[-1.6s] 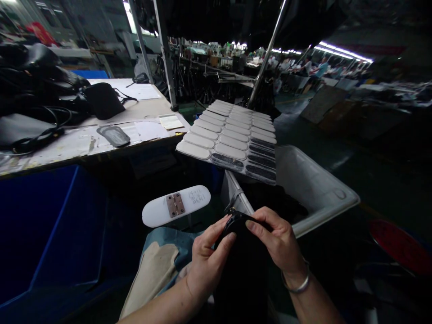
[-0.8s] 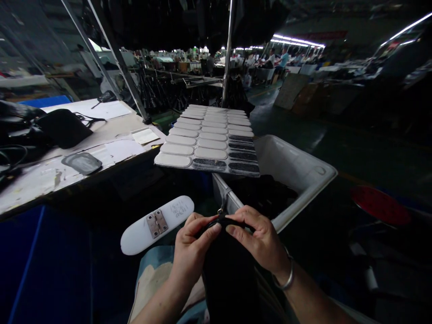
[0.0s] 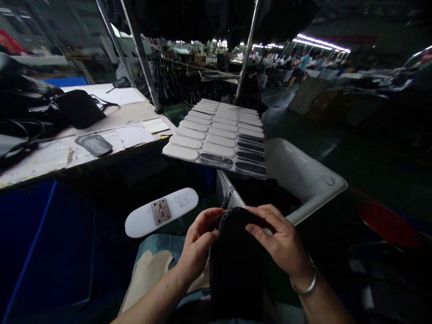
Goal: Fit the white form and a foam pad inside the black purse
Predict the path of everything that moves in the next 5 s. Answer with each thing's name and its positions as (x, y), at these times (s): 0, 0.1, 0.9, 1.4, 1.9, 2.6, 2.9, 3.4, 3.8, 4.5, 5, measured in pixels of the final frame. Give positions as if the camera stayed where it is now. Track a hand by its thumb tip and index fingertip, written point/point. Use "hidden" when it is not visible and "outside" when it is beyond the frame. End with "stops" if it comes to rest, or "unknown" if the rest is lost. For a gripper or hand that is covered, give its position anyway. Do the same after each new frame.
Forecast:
black quilted purse: (237, 261) (236, 259) (229, 263) (228, 268) (230, 268) (237, 257) (238, 259) (237, 264) (234, 264) (236, 260) (232, 267)
left hand: (220, 232)/(222, 213) (218, 229)/(222, 208) (220, 214)/(233, 207) (235, 208)/(251, 209) (235, 210)/(251, 210) (239, 238)/(242, 207) (240, 226)/(241, 214) (238, 225)/(242, 215) (235, 220)/(237, 214) (214, 204)/(237, 207) (237, 214)/(236, 209)
right hand: (249, 225)/(247, 209) (246, 220)/(245, 206) (240, 217)/(239, 219) (247, 234)/(246, 237) (244, 226)/(246, 226) (256, 233)/(248, 210) (253, 233)/(248, 218) (249, 228)/(245, 223) (247, 239)/(243, 218) (253, 230)/(250, 224) (252, 229)/(249, 216)

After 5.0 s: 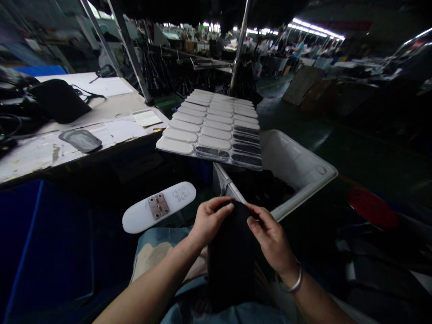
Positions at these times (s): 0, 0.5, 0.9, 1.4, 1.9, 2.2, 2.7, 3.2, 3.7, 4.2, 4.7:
black quilted purse: (232, 254) (230, 232) (239, 232) (219, 235) (219, 236) (214, 241) (208, 241) (209, 240) (205, 236) (205, 236) (206, 240)
left hand: (235, 204)/(234, 199) (216, 189)/(214, 192) (212, 236)/(208, 229) (206, 273)/(202, 262) (210, 277)/(210, 257) (195, 240)/(192, 212) (206, 227)/(206, 206) (208, 223)/(212, 214) (194, 222)/(199, 211) (195, 221)/(199, 209) (202, 222)/(204, 217)
right hand: (250, 218)/(246, 205) (243, 270)/(245, 241) (276, 230)/(273, 211) (238, 223)/(238, 200) (231, 213)/(227, 201) (220, 219)/(217, 207) (218, 228)/(217, 211) (215, 225)/(211, 223) (219, 240)/(223, 208) (210, 229)/(209, 214) (212, 229)/(210, 227)

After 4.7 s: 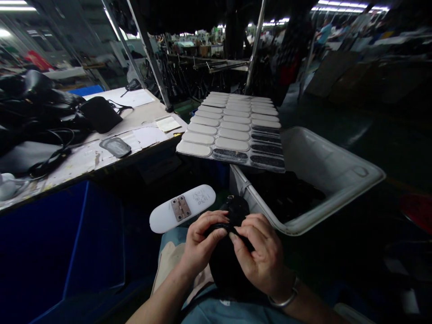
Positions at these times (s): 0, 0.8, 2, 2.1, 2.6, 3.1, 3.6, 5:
black quilted purse: (231, 248) (230, 245) (240, 249) (239, 249) (236, 260) (251, 230) (246, 226) (257, 232)
left hand: (226, 229)/(228, 224) (225, 236)/(224, 216) (208, 247)/(217, 230) (210, 260)/(214, 227) (211, 245)/(207, 242) (220, 226)/(225, 214) (228, 225)/(227, 221) (234, 245)/(235, 239)

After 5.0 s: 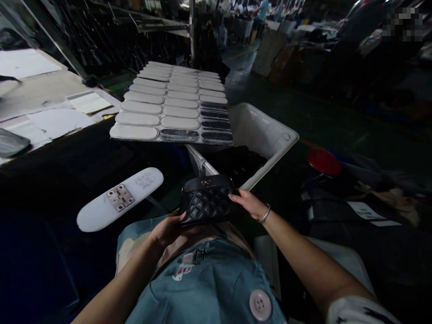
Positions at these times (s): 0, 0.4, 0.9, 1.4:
black quilted purse: (207, 200) (203, 190) (203, 193) (211, 212)
left hand: (188, 217)/(190, 211) (182, 213)/(184, 205) (179, 212)/(179, 198) (176, 231)/(176, 213)
right hand: (230, 196)/(226, 192) (233, 192)/(227, 186) (238, 219)/(233, 186) (234, 224)/(227, 204)

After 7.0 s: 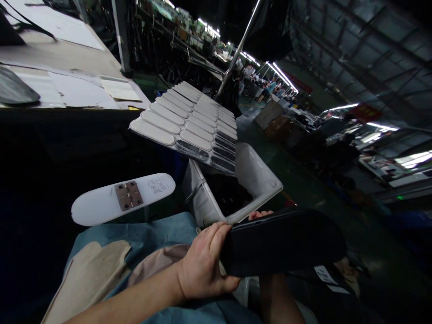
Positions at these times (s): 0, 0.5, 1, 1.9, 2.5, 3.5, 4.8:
black quilted purse: (280, 243) (260, 237) (183, 251) (194, 244) (202, 251) (199, 253) (200, 241)
left hand: (236, 274)/(234, 228) (213, 248)/(212, 197) (176, 194)/(182, 187) (171, 188)/(188, 181) (179, 211)/(201, 182) (183, 202)/(201, 189) (177, 218)/(176, 217)

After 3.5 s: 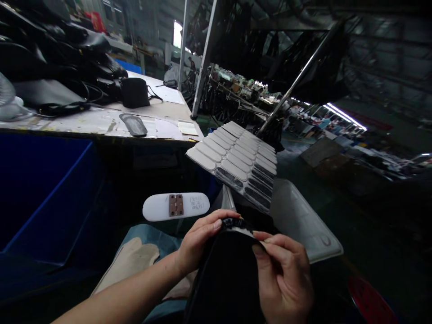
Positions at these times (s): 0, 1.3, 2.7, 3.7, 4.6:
black quilted purse: (226, 274) (229, 263) (227, 259) (218, 262) (230, 263)
left hand: (220, 221)/(236, 215) (214, 233)/(214, 232) (230, 234)/(226, 202) (221, 206)/(220, 206) (220, 193)/(237, 203)
right hand: (259, 248)/(259, 248) (253, 257)/(247, 234) (250, 256)/(249, 250) (231, 249)/(234, 235) (250, 221)/(243, 225)

